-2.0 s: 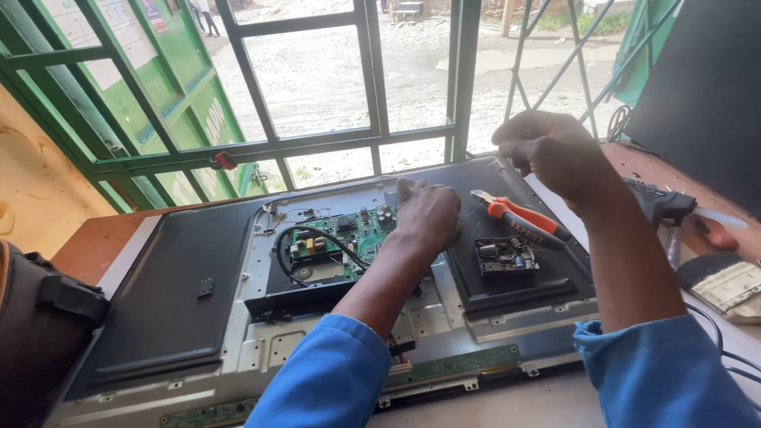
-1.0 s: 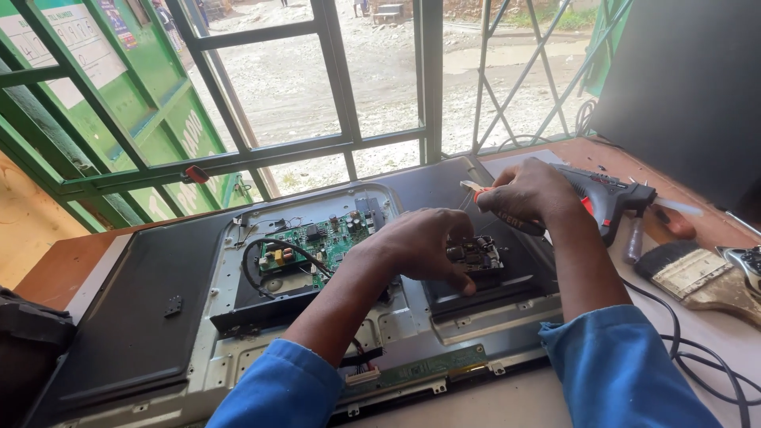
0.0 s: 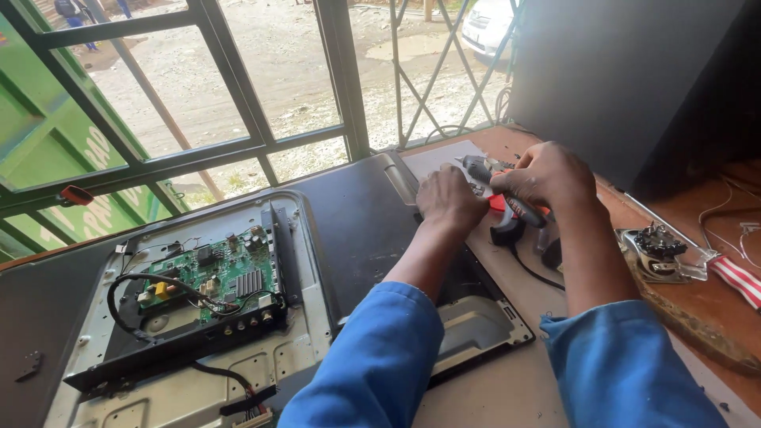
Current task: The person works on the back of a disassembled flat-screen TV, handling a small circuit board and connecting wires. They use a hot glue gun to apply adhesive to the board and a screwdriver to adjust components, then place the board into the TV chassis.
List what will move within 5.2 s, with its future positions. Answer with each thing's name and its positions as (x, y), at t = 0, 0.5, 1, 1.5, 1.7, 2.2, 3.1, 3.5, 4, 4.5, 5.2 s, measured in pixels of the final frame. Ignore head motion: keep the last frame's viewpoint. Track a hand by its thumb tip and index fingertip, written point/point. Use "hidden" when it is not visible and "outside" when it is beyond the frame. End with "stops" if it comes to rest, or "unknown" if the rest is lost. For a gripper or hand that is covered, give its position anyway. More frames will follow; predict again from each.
orange-handled cutting pliers: (511, 199) (490, 189) (504, 201) stops
small circuit board in black casing: (478, 190) (470, 197) (460, 205) (448, 215) stops
long black port bracket: (181, 348) (181, 348) (181, 348) (181, 348) (182, 360) (187, 352) (197, 354) (195, 357) (195, 356) (187, 354) (181, 353)
left hand: (482, 197)/(457, 186) (482, 205)/(469, 193) (375, 232)/(384, 213) (86, 332)/(87, 306) (76, 349)/(90, 334) (112, 305)/(121, 277) (171, 327)/(191, 326) (163, 329)/(182, 340) (165, 336)/(186, 321) (193, 357)/(191, 327) (196, 358)/(180, 329)
right hand: (498, 194)/(512, 179) (493, 196)/(507, 187) (403, 199)/(417, 186) (248, 311)/(254, 298) (241, 315)/(254, 309) (239, 309)/(252, 306) (239, 310)/(234, 305) (242, 316)/(233, 316) (240, 308)/(232, 304) (234, 338)/(236, 321) (228, 345)/(237, 311)

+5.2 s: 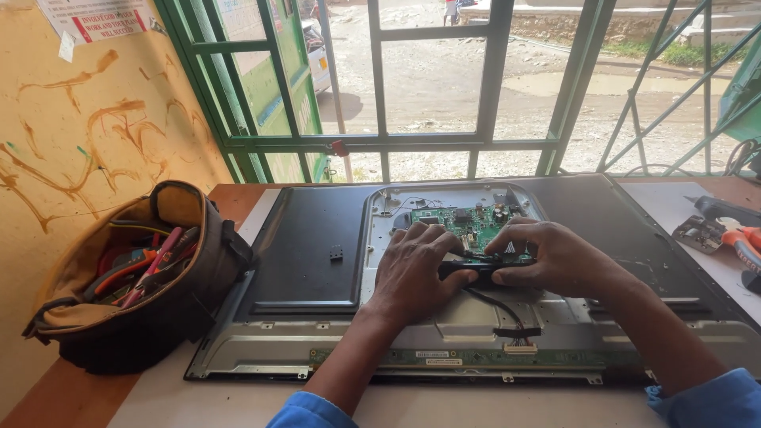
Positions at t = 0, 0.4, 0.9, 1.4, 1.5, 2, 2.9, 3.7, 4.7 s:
long black port bracket: (455, 271) (458, 271) (465, 275) (462, 276) (463, 276) (470, 276) (473, 275) (427, 271) (435, 267)
left hand: (478, 276)/(462, 253) (479, 278)/(460, 259) (466, 280)/(458, 272) (465, 282)/(455, 272) (465, 283)/(455, 272) (469, 281)/(458, 272) (461, 276)/(460, 270) (544, 271)/(553, 249) (556, 285)/(546, 254)
right hand: (489, 277)/(490, 256) (505, 272)/(498, 266) (533, 254)/(520, 247) (537, 267)/(529, 272) (537, 267)/(529, 272) (538, 254)/(527, 241) (536, 242)/(531, 233) (552, 250)/(544, 245) (542, 243)/(547, 253)

